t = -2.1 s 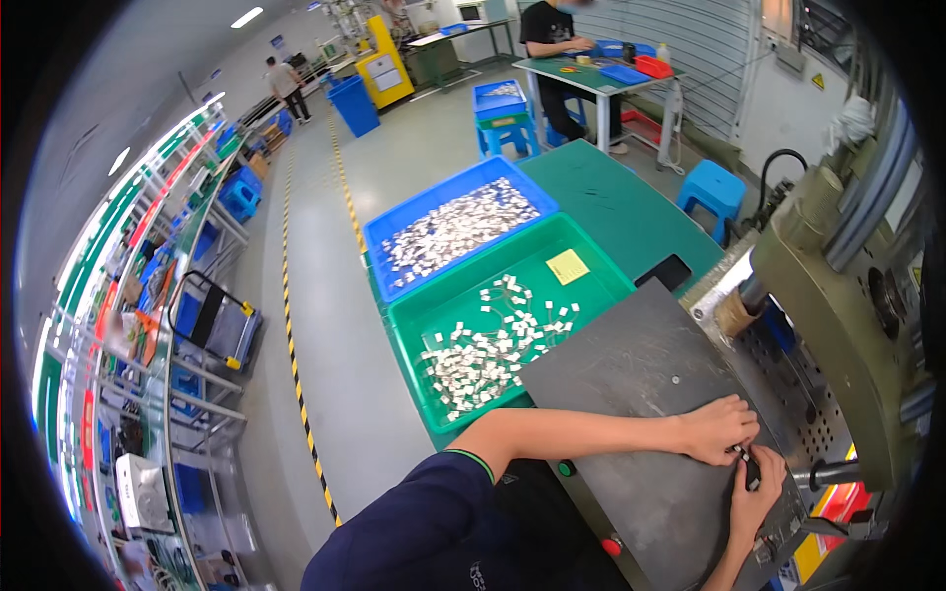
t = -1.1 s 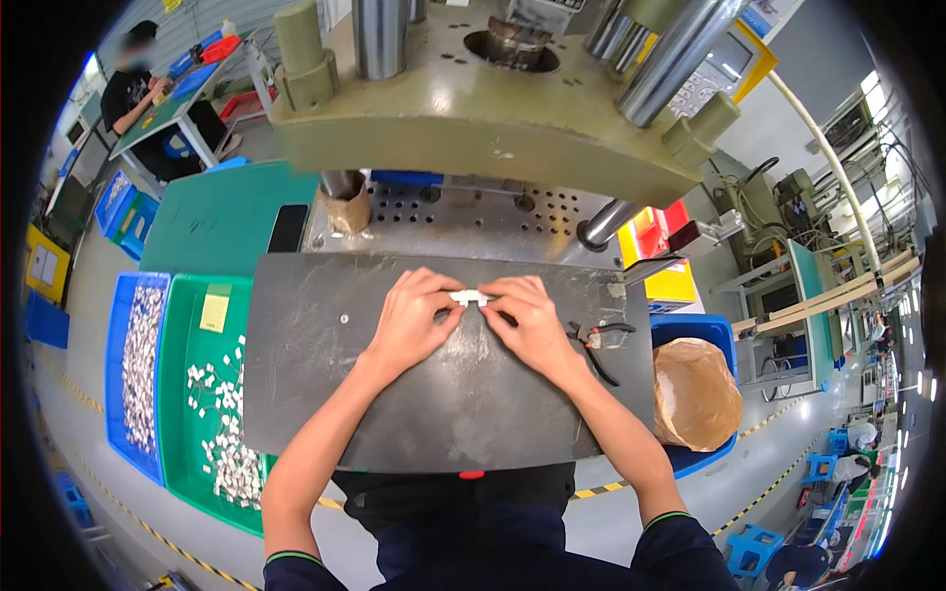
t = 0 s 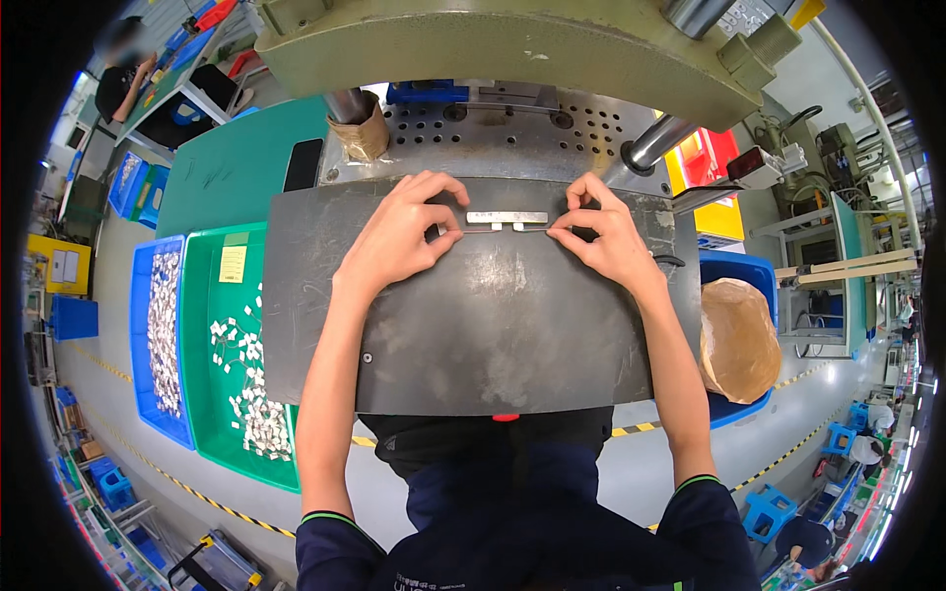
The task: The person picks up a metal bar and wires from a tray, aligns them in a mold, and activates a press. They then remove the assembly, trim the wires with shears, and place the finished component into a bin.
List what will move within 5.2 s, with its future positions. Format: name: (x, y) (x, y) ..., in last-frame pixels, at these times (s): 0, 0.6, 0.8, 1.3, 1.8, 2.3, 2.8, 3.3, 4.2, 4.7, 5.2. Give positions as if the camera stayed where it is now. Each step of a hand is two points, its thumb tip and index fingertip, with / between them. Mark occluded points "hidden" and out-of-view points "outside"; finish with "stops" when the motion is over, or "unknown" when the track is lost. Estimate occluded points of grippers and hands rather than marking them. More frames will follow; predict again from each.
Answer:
metal bar with white-connector wires: (507, 217) (501, 213) (501, 215) (509, 217) (508, 217) (509, 216) (507, 207) (501, 201) stops
grooved steel mold base: hidden hidden hidden hidden hidden hidden hidden hidden hidden (547, 194) (519, 317)
steel mold top block: hidden hidden hidden hidden hidden hidden hidden hidden hidden (547, 178) (522, 306)
left hand: (452, 236)/(447, 231) (482, 236)/(484, 226) (484, 237)/(487, 225) (489, 236)/(489, 225) (490, 235)/(491, 223) (493, 233)/(492, 223) (490, 225)/(486, 220) (488, 218)/(483, 213) (482, 210)/(473, 193) (483, 278)/(480, 250) (481, 333)/(493, 283)
right hand: (554, 239)/(561, 228) (533, 236)/(536, 227) (531, 238)/(536, 230) (525, 237)/(536, 228) (525, 236)/(533, 227) (527, 234)/(535, 227) (524, 221)/(531, 216) (520, 216)/(526, 208) (501, 55)/(509, 45) (532, 223)/(555, 173) (513, 338)/(517, 276)

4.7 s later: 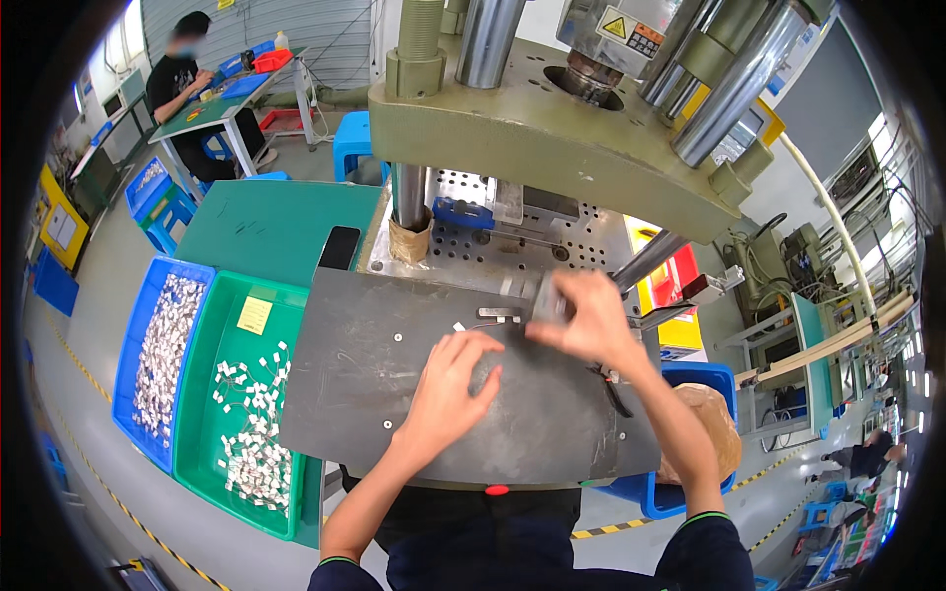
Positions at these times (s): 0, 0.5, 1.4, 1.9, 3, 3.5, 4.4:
metal bar with white-connector wires: (500, 312) (500, 312) (500, 312) (500, 312) (508, 312) (514, 345) (507, 351)
metal bar with white-connector wires: hidden hidden (508, 351) (517, 350) (512, 407) stops
grooved steel mold base: (548, 310) (523, 402) (515, 358) stops
steel mold top block: (550, 298) (522, 395) (602, 321) stops
left hand: (494, 371)/(495, 348) (482, 418)/(498, 377) (476, 363)/(485, 342) (481, 345)/(488, 340) (482, 318)/(491, 305) (493, 355)/(503, 338) (484, 364)/(498, 347)
right hand: (533, 332)/(554, 295) (510, 423)/(518, 373) (536, 362)/(527, 339) (550, 345)/(536, 342) (531, 319)/(531, 305) (536, 353)/(527, 339) (529, 361)/(515, 343)

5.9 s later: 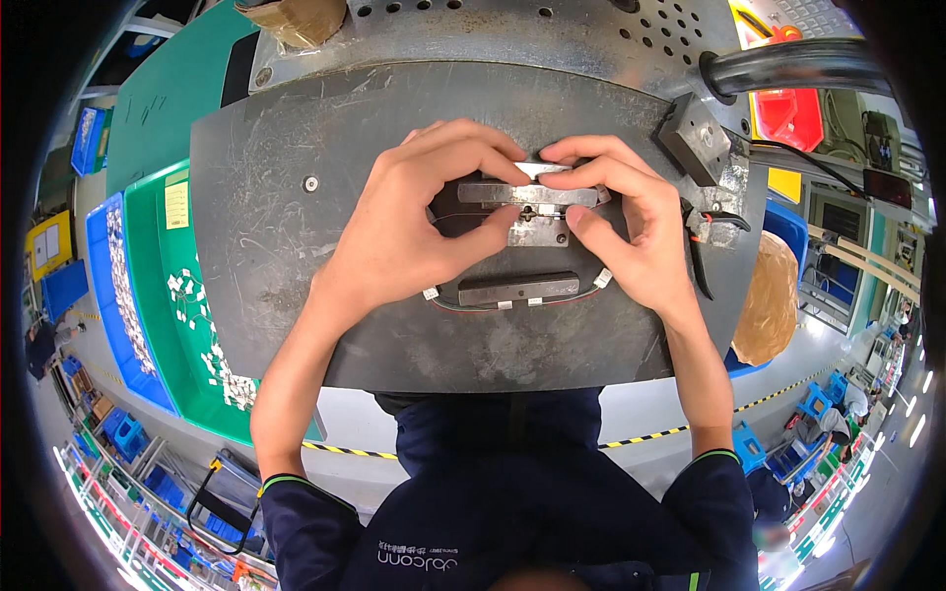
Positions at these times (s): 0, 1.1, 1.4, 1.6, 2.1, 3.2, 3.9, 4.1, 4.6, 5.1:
steel mold top block: (695, 139) (695, 139) (695, 139) (695, 139) (695, 139) (695, 139) (695, 139) (683, 139) (665, 212) (665, 219)
black-handled cutting pliers: (702, 233) (702, 233) (702, 233) (702, 233) (702, 233) (702, 233) (693, 237) (688, 237) (702, 255) (694, 257)
left hand: (489, 211)/(513, 184) (514, 240)/(540, 223) (512, 237)/(534, 222) (512, 234)/(535, 219) (470, 216)/(527, 165) (507, 199)/(511, 171) (583, 175)/(598, 120) (655, 140)/(688, 94) (624, 231)/(661, 174) (628, 237)/(657, 179)
right hand: (569, 216)/(553, 188) (576, 218)/(547, 182) (575, 213)/(547, 180) (573, 216)/(548, 181) (552, 247)/(519, 223) (539, 204)/(533, 179) (665, 256)/(703, 206) (664, 252)/(685, 224) (679, 277)/(698, 286) (669, 263)/(686, 270)

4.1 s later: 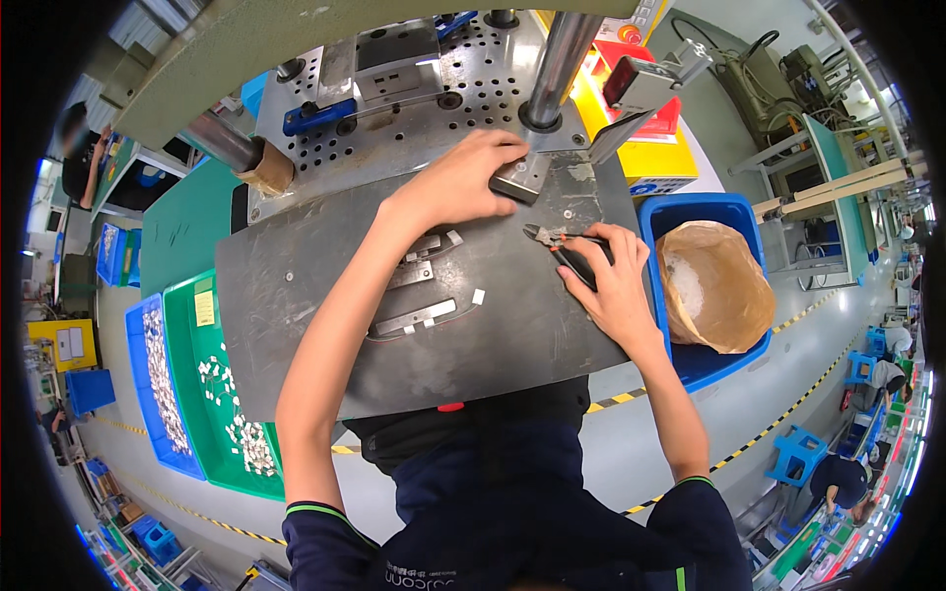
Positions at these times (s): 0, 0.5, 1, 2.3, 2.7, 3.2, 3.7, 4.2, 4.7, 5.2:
grooved steel mold base: (412, 264) (412, 264) (412, 264) (412, 264) (412, 264) (412, 264) (412, 264) (424, 262) (424, 169) hidden
steel mold top block: (520, 176) (529, 235) (531, 240) (487, 304) (458, 391) (451, 374) (429, 317) (415, 254) (411, 156) hidden
black-handled cutting pliers: (568, 248) (573, 254) (569, 259) (535, 333) (540, 293) (545, 250) (540, 258) stops
left hand: (511, 188)/(522, 141) (514, 265)/(527, 211) (518, 269)/(524, 216) (513, 330)/(498, 275) (460, 404)/(443, 370) (453, 399)/(453, 347) (426, 352)/(409, 289) (421, 285)/(402, 214) (410, 197)/(399, 131) (383, 83)/(368, 55)
right hand: (565, 272)/(568, 241) (576, 284)/(601, 286) (566, 277)/(591, 279) (531, 361)/(546, 373) (726, 302)/(726, 309) (547, 296)/(546, 271) (466, 350)/(432, 319) (447, 287)/(415, 227) (440, 194)/(433, 130) (432, 68)/(451, 32)

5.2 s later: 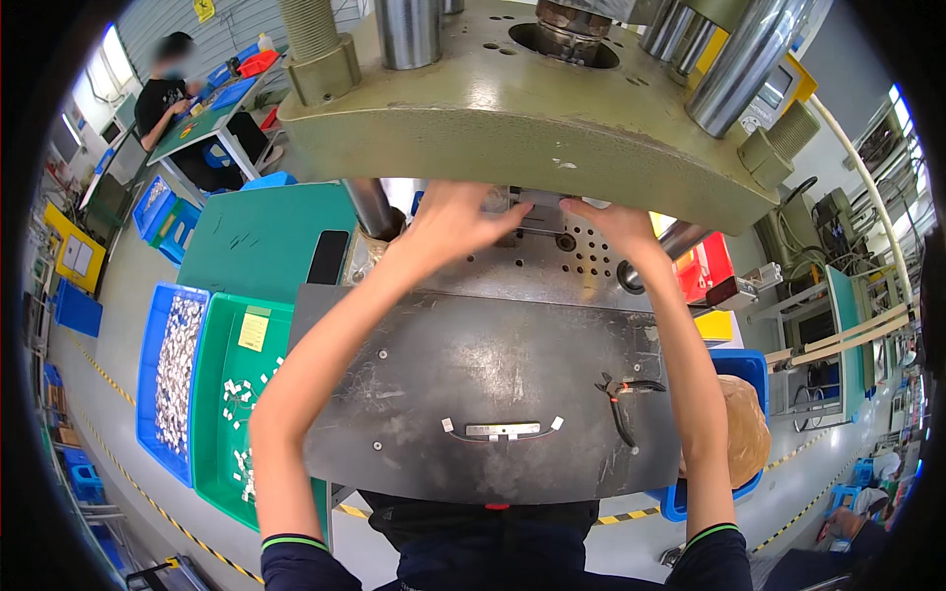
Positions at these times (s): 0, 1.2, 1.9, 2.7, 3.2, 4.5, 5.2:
left hand: (523, 208)/(515, 174) (459, 427)/(451, 421) (380, 495)/(381, 499) (456, 470)/(456, 462) (476, 488)/(476, 481) (483, 449)/(481, 438) (482, 447)/(476, 440)
right hand: (558, 205)/(578, 173) (546, 357)/(549, 350) (609, 494)/(605, 508) (476, 538)/(495, 535) (505, 477)/(510, 471) (509, 446)/(520, 438) (511, 442)/(534, 431)

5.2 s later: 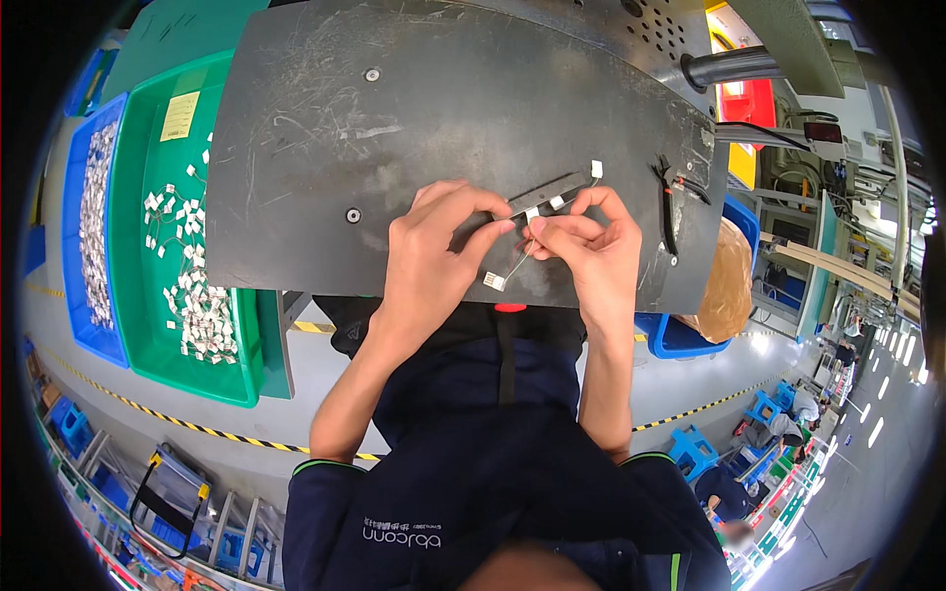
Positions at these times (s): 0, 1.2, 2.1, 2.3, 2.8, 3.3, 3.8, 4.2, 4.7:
metal bar with white-connector wires: (541, 194) (538, 192) (540, 196) (528, 206) (538, 168) (515, 75) (538, 86) stops
left hand: (504, 222)/(499, 210) (504, 213)/(503, 199) (501, 216)/(494, 196) (505, 219)/(498, 196) (536, 175)/(542, 163) (528, 84)/(529, 65) (523, 101)/(510, 90) (522, 100)/(524, 90) (515, 92)/(516, 85)
right hand: (539, 220)/(569, 209) (607, 264)/(602, 253) (557, 218)/(564, 187) (557, 215)/(555, 187) (564, 179)/(562, 162) (547, 95)/(552, 83) (560, 113)/(568, 94) (558, 111)/(566, 103) (568, 109)/(578, 103)

